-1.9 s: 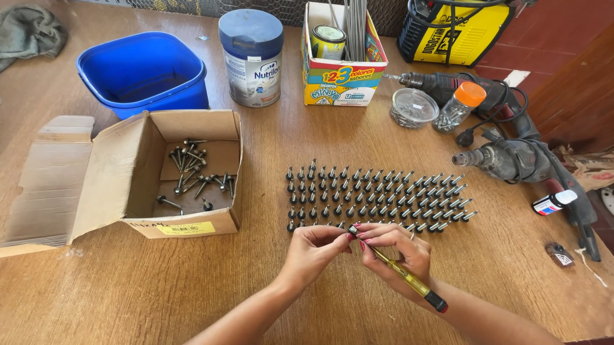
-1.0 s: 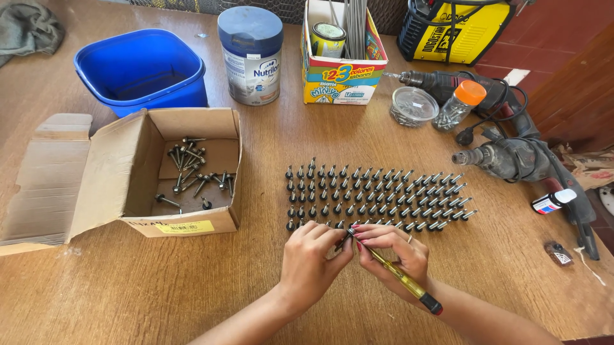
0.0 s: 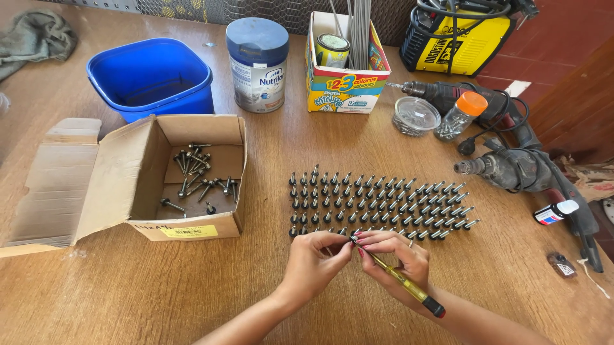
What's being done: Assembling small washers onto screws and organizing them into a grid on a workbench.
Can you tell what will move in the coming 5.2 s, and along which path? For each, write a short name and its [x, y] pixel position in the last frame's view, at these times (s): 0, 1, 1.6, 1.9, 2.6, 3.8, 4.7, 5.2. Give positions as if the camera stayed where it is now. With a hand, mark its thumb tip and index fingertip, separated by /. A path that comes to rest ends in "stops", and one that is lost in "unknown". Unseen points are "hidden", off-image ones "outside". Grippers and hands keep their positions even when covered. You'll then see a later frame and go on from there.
yellow screwdriver with black and red cap: [402, 280] [405, 266] [410, 265] [412, 265] [412, 270] [407, 272] [410, 269] [412, 268]
left hand: [352, 246]/[355, 247] [350, 239]/[357, 247] [356, 248]/[367, 252] [356, 246]/[367, 257] [362, 254]/[361, 258] [359, 254]/[360, 260] [361, 258]/[356, 256] [359, 250]/[368, 264]

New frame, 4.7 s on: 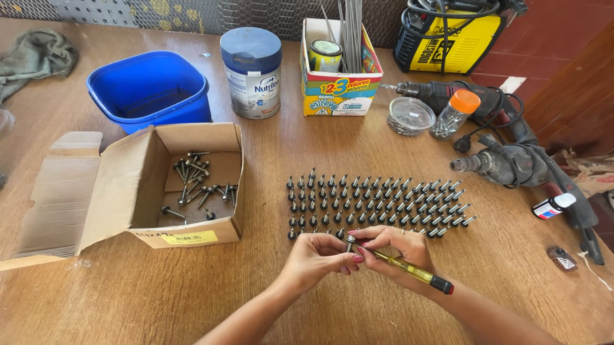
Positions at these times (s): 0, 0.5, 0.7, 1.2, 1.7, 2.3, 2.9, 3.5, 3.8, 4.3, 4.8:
yellow screwdriver with black and red cap: [406, 267] [408, 266] [405, 265] [406, 267] [404, 269] [405, 262] [405, 260] [399, 259] [407, 248] [395, 267] [396, 271]
hex-head screw with black washer: [349, 245] [351, 246] [350, 244] [352, 246] [350, 247] [350, 246] [353, 250] [359, 255] [352, 237] [358, 249] [361, 252]
left hand: [359, 259]/[353, 257] [355, 251]/[365, 264] [359, 260]/[359, 257] [356, 252]/[364, 266] [359, 264]/[353, 256] [360, 262]/[361, 255] [354, 252]/[367, 264] [358, 257]/[373, 268] [356, 252]/[363, 244] [362, 257]/[365, 240] [360, 255]/[366, 236]
right hand: [362, 254]/[365, 251] [363, 252]/[368, 251] [362, 253]/[364, 249] [361, 253]/[365, 253] [358, 255]/[362, 251] [361, 250]/[364, 252] [361, 247]/[362, 245] [362, 251]/[356, 239] [368, 233]/[366, 224] [357, 256]/[352, 246] [359, 255]/[357, 239]

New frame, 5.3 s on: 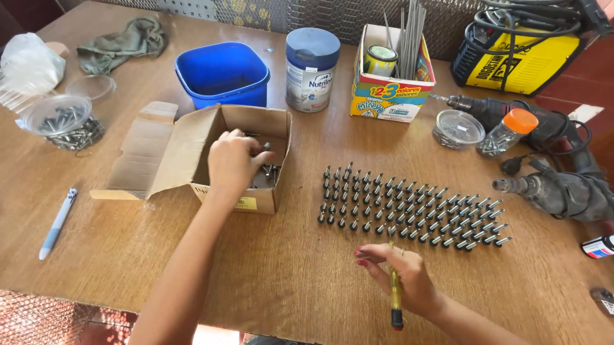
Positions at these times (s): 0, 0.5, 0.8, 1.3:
yellow screwdriver with black and red cap: [394, 283] [384, 286] [383, 288] [401, 278]
left hand: [272, 155]/[260, 153] [255, 164]/[238, 162] [254, 154]/[248, 157] [251, 132]/[253, 130]
right hand: [364, 267]/[361, 251] [355, 274]/[352, 259] [354, 274]/[351, 259] [370, 255]/[365, 242]

